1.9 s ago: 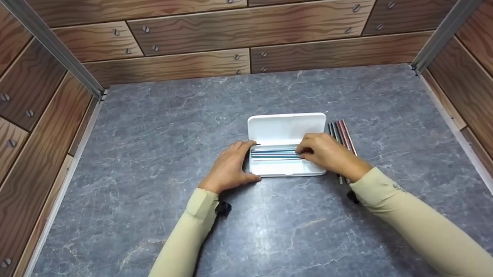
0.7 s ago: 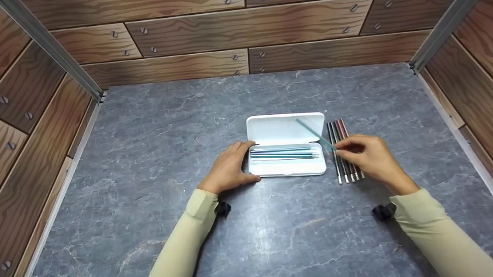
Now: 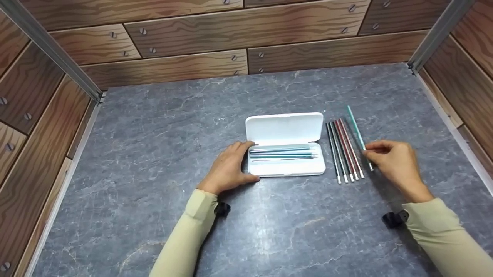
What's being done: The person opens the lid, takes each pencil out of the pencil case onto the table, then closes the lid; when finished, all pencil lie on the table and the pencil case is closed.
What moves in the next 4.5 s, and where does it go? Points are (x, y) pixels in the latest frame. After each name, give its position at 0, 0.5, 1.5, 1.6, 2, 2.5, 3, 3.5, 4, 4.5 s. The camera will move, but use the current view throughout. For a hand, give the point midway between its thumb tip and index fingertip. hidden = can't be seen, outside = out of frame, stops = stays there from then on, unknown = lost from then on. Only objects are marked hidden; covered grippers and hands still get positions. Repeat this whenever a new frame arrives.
teal pencil: (282, 155) (282, 155) (282, 155) (282, 155) (282, 155) (281, 151) (280, 151) (280, 151) (307, 137) (352, 128)
right hand: (367, 153) (364, 158) (355, 146) (345, 144) (310, 154) (306, 157) (305, 157) (307, 158) (332, 150) (362, 147)

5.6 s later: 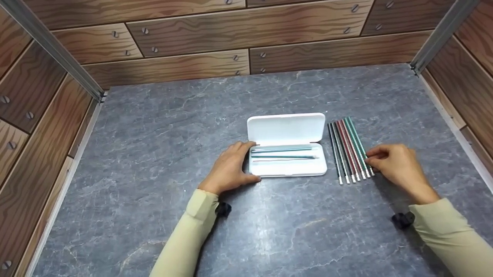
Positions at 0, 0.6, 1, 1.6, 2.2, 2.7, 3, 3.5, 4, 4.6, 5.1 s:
teal pencil: (360, 146) (351, 144) stops
teal pencil: (284, 157) (284, 157) (284, 157) (284, 156) (282, 154) (293, 141) (316, 137) (357, 135) (364, 142) stops
right hand: (369, 161) (361, 147) (319, 143) (305, 158) (306, 159) (317, 154) (337, 151) (370, 149) (374, 155) (374, 158) (371, 150)

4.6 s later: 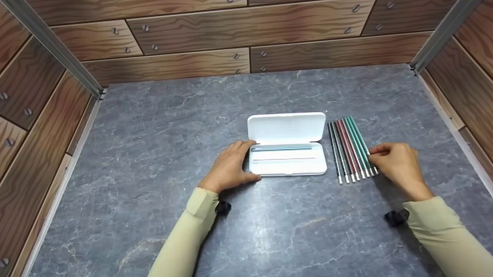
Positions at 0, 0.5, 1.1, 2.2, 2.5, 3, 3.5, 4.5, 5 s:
teal pencil: (281, 148) (281, 148) (281, 148) (282, 155) (282, 154) (285, 146) (317, 124) (371, 141) (364, 142)
right hand: (373, 157) (371, 149) (317, 144) (306, 156) (305, 157) (309, 154) (336, 137) (381, 154) (377, 156)

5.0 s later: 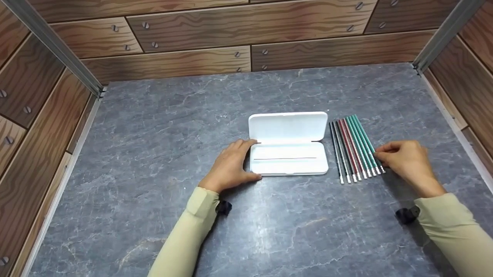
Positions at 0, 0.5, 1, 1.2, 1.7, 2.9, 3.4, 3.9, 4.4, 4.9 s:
black pencil: (285, 158) (285, 158) (285, 158) (285, 158) (285, 158) (287, 148) (317, 132) (369, 123) (375, 139) (373, 141)
right hand: (379, 156) (378, 153) (335, 139) (315, 152) (307, 160) (307, 155) (330, 144) (376, 137) (382, 148) (379, 150)

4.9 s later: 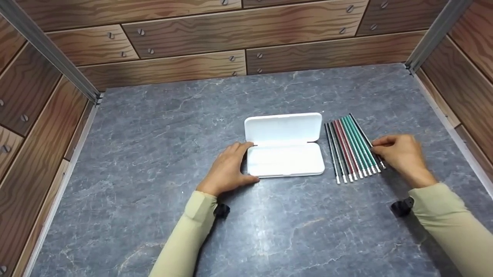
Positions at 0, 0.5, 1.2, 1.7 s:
black pencil: (367, 141) (367, 142) (381, 166) hidden
right hand: (375, 149) (374, 151) (347, 125) (322, 117)

